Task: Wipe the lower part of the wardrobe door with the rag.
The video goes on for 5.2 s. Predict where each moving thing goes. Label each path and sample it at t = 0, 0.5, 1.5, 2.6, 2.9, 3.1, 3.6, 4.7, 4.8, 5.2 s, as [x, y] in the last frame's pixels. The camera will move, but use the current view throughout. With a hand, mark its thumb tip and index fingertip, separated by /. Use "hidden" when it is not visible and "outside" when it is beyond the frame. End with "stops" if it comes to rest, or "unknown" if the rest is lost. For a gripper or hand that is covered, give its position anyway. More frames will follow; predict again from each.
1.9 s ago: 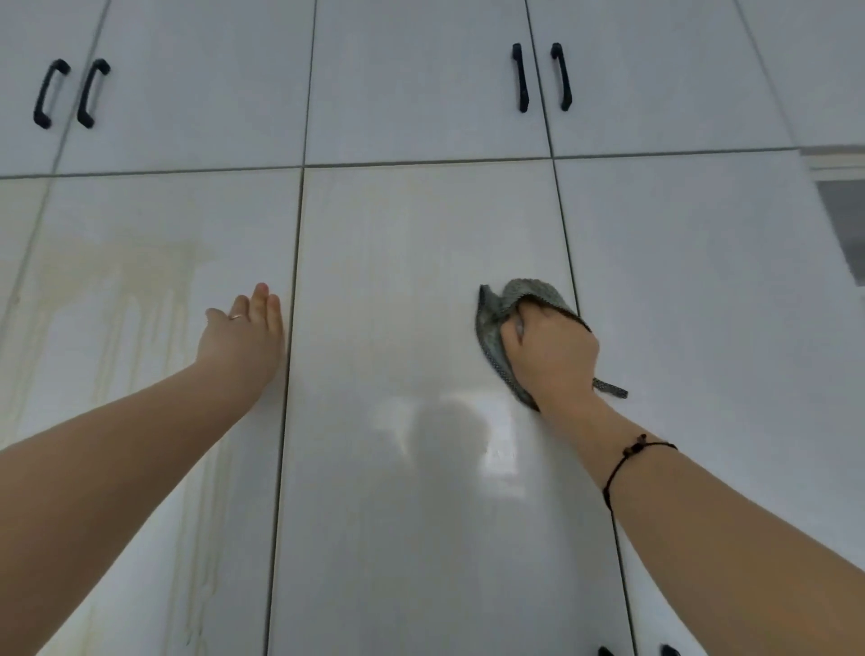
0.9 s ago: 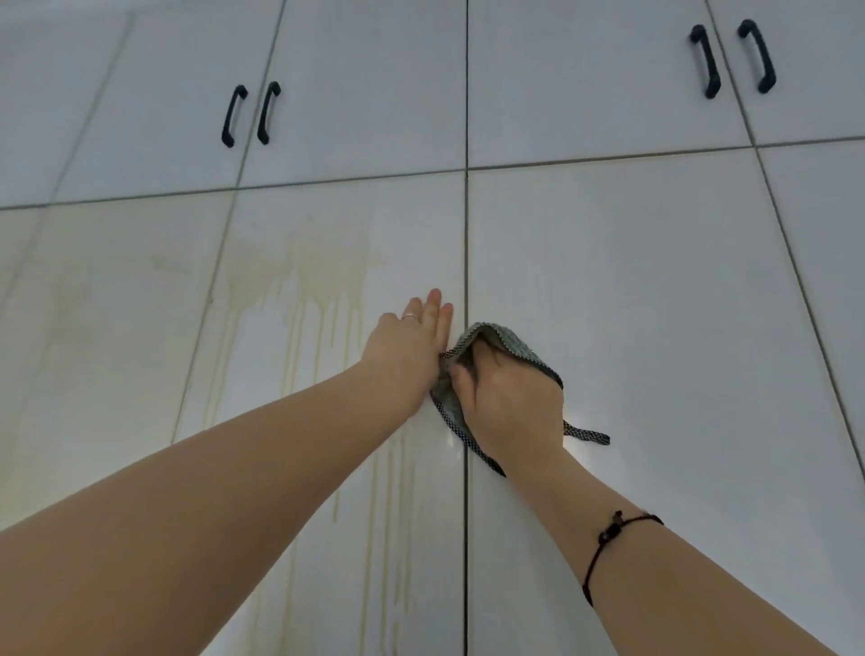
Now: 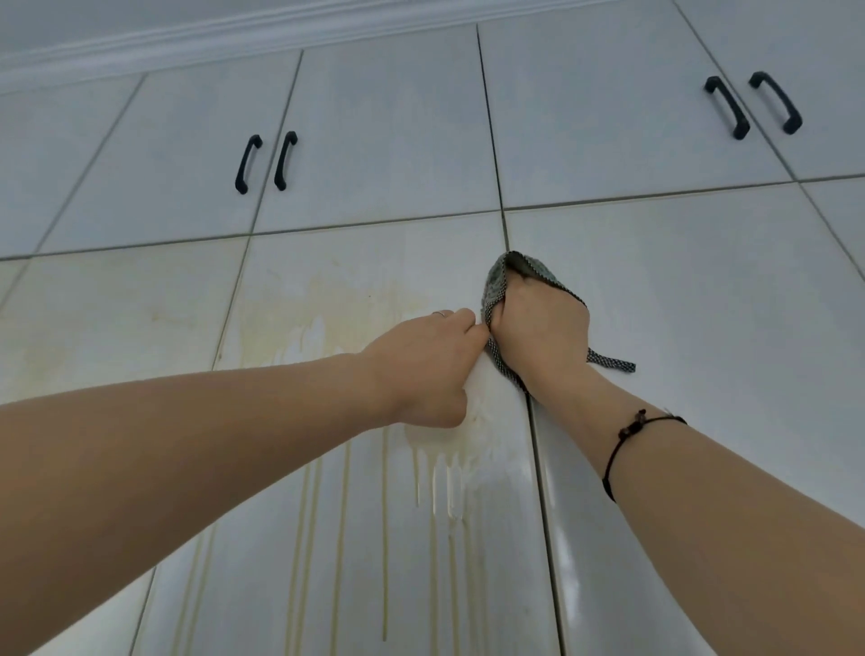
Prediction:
gray-green cleaning rag: [516, 277] [494, 238] [363, 245] [444, 235] [328, 239] [250, 254] [285, 263] [424, 392] [460, 326] [396, 285]
left hand: [449, 381]/[465, 348] [467, 348]/[465, 328] [203, 330]/[213, 321] [191, 332]/[203, 334] [200, 343]/[229, 307] [214, 356]/[233, 292] [214, 339]/[217, 334] [199, 366]/[214, 299] [196, 363]/[215, 299] [201, 379]/[212, 305]
right hand: [515, 298]/[512, 290] [502, 237]/[505, 247] [376, 255]/[377, 256] [449, 230]/[466, 266] [332, 230]/[351, 258] [242, 249]/[270, 263] [290, 263]/[299, 266] [414, 395]/[444, 412] [458, 331]/[470, 345] [404, 289]/[411, 298]

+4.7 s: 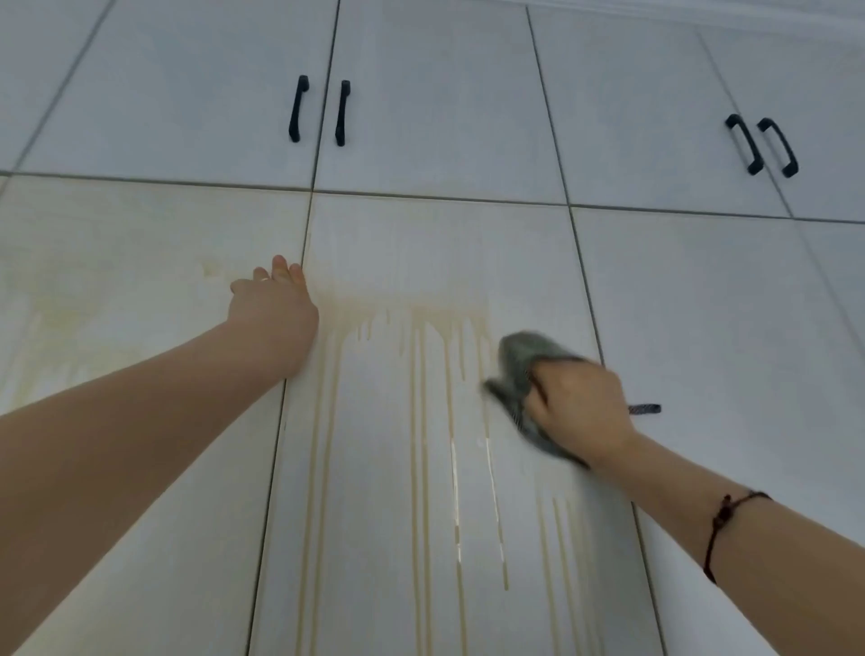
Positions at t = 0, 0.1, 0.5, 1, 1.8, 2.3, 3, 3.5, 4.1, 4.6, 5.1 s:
gray-green cleaning rag: [527, 372] [549, 312] [482, 266] [467, 292] [354, 443] [359, 222] [312, 322] [306, 239] [321, 296] [290, 208] [296, 250]
left hand: [275, 330]/[290, 259] [272, 326]/[290, 259] [273, 344]/[287, 265] [273, 338]/[289, 261] [270, 335]/[289, 261] [276, 338]/[289, 261] [287, 339]/[290, 263] [274, 349]/[288, 274] [277, 350]/[290, 264] [277, 346]/[290, 264] [269, 356]/[277, 282]
right hand: [521, 374]/[543, 390] [548, 316]/[557, 331] [492, 271]/[495, 280] [470, 294]/[481, 304] [342, 458]/[375, 441] [341, 216]/[376, 219] [316, 347]/[322, 342] [323, 249]/[321, 247] [316, 312]/[320, 317] [320, 226]/[312, 228] [314, 258]/[312, 264]

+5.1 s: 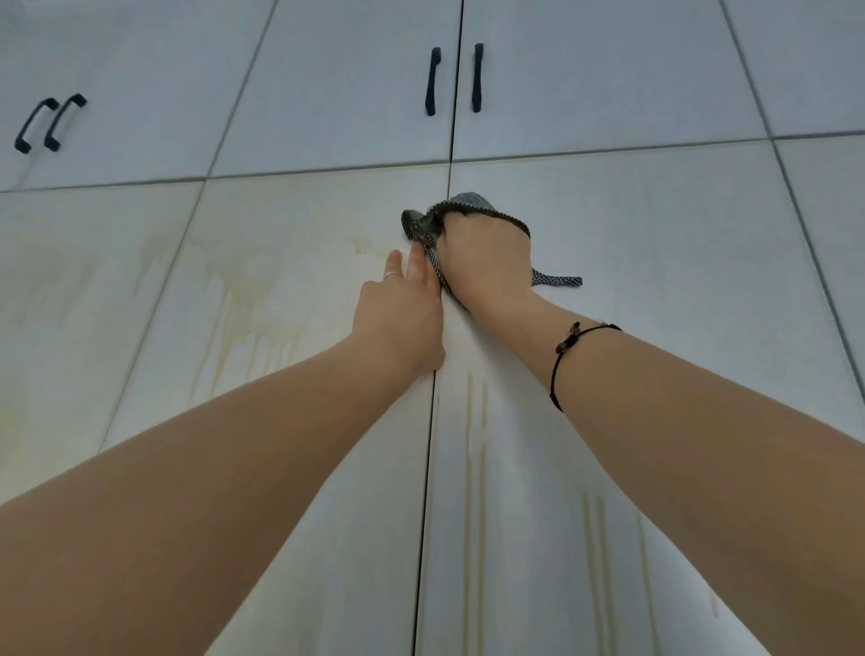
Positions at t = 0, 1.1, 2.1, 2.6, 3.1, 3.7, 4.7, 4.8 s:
gray-green cleaning rag: [439, 220] [427, 372] [566, 373] [560, 508] [601, 593] [711, 650] [751, 306] [742, 254]
left hand: [415, 329]/[420, 255] [388, 507]/[396, 440] [408, 493]/[412, 422] [409, 497]/[411, 427] [408, 503]/[404, 433] stops
right hand: [457, 227]/[453, 235] [431, 385]/[437, 384] [536, 379]/[574, 371] [543, 536]/[580, 523] [590, 609]/[637, 621] [693, 651]/outside [734, 288]/[765, 317] [735, 238]/[747, 249]

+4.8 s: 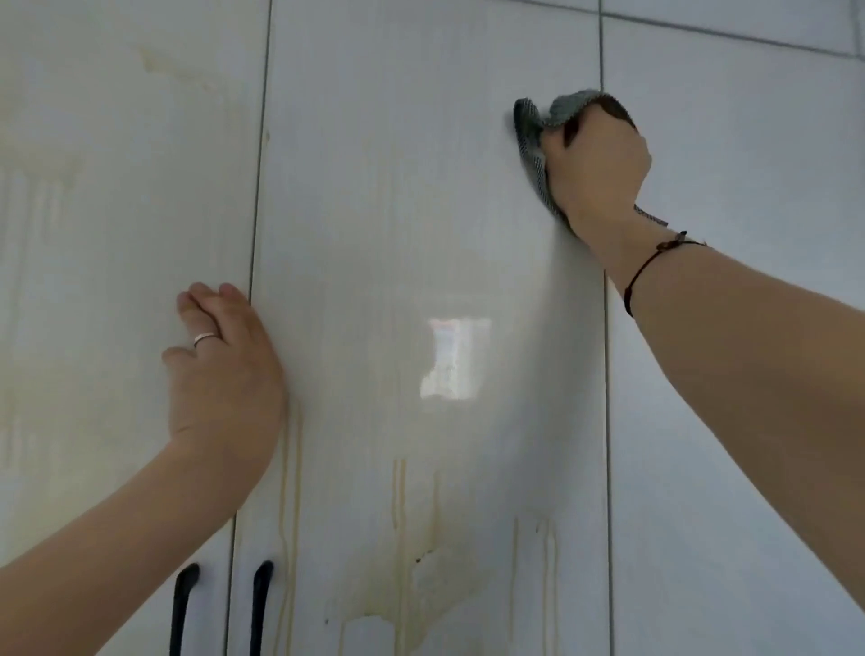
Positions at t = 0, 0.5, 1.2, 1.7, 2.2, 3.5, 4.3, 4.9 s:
gray-green cleaning rag: [551, 129] [530, 410] [547, 471] [545, 417] [519, 484] [423, 417] [341, 572] [306, 569]
left hand: [229, 351]/[218, 284] [207, 429]/[199, 364] [188, 597]/[198, 521] [187, 589]/[194, 518] [196, 594]/[193, 520] [199, 603]/[191, 526] [179, 623]/[193, 533] [182, 620]/[193, 530]
right hand: [545, 109]/[558, 125] [520, 406]/[548, 437] [543, 475]/[565, 505] [529, 408]/[560, 439] [511, 482]/[526, 495] [426, 419]/[447, 444] [327, 572]/[350, 565] [290, 567]/[312, 577]

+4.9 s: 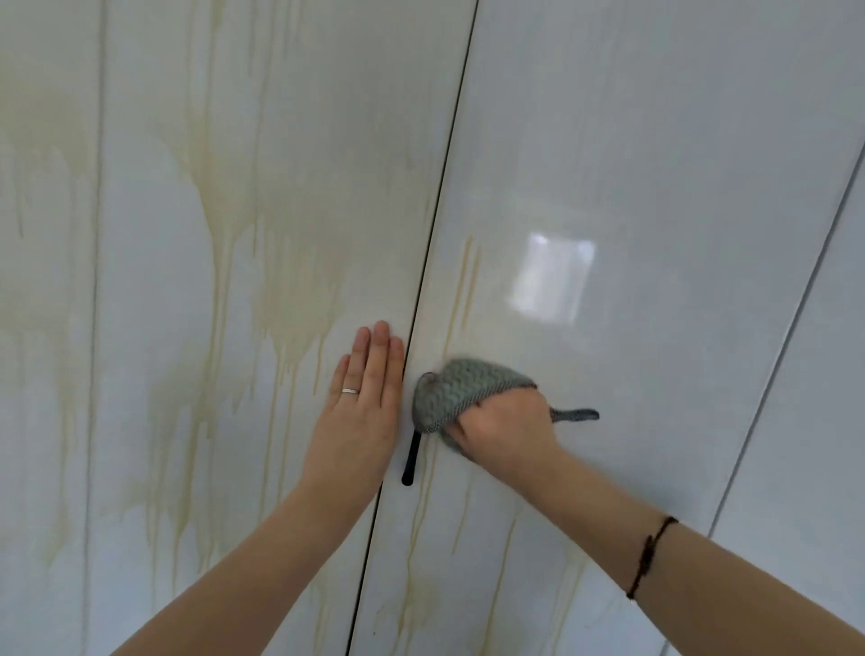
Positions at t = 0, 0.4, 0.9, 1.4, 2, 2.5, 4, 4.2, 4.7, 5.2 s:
gray-green cleaning rag: [459, 390] [496, 196] [497, 248] [457, 293] [412, 336] [477, 355] [426, 498] [385, 571] [368, 553] [393, 506]
left hand: [368, 397]/[381, 335] [367, 397]/[385, 339] [363, 404]/[386, 342] [360, 396]/[375, 340] [363, 397]/[368, 339] [354, 404]/[367, 345] [355, 406]/[373, 351] [355, 403]/[369, 350] [352, 406]/[371, 350] [369, 410]/[371, 349]
right hand: [447, 384]/[463, 397] [490, 199]/[512, 225] [496, 271]/[516, 285] [461, 295]/[481, 318] [426, 338]/[442, 349] [488, 368]/[494, 388] [421, 494]/[442, 520] [395, 565]/[401, 591] outside/[377, 610] [368, 586]/[382, 575]

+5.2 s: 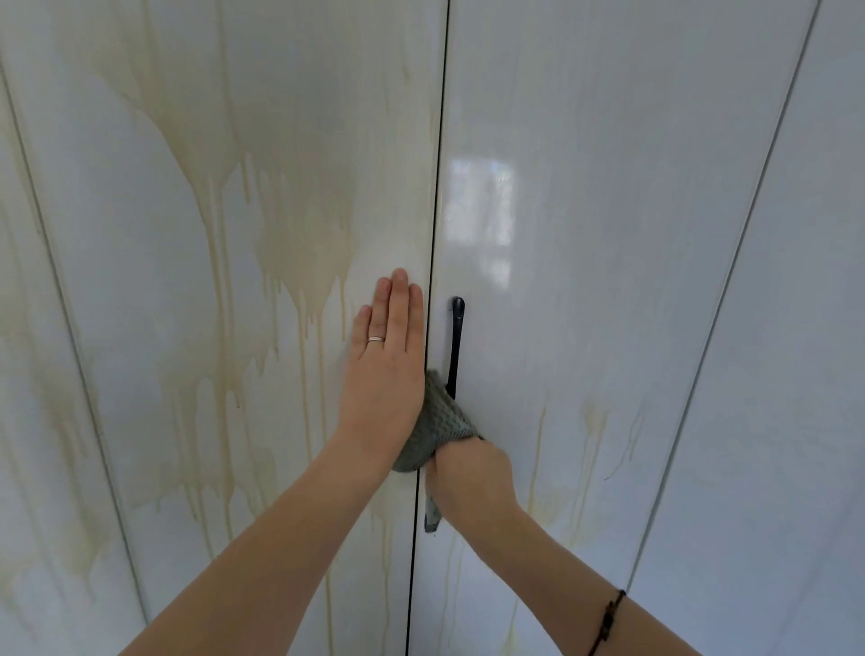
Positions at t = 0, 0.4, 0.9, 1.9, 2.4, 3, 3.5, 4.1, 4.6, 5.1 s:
gray-green cleaning rag: [435, 426] [439, 373] [442, 353] [424, 234] [456, 481] [460, 497] [470, 414] [471, 421] [437, 461] [429, 464]
left hand: [405, 342]/[398, 282] [411, 339]/[403, 284] [415, 346]/[404, 286] [408, 344]/[415, 295] [396, 346]/[400, 285] stops
right hand: [430, 497]/[445, 483] [436, 407]/[436, 408] [442, 378]/[451, 396] [431, 258]/[434, 274] [470, 453]/[491, 473] [474, 450]/[496, 470] [492, 357]/[484, 405] [483, 370]/[508, 411] [444, 404]/[458, 440] [437, 405]/[449, 437]

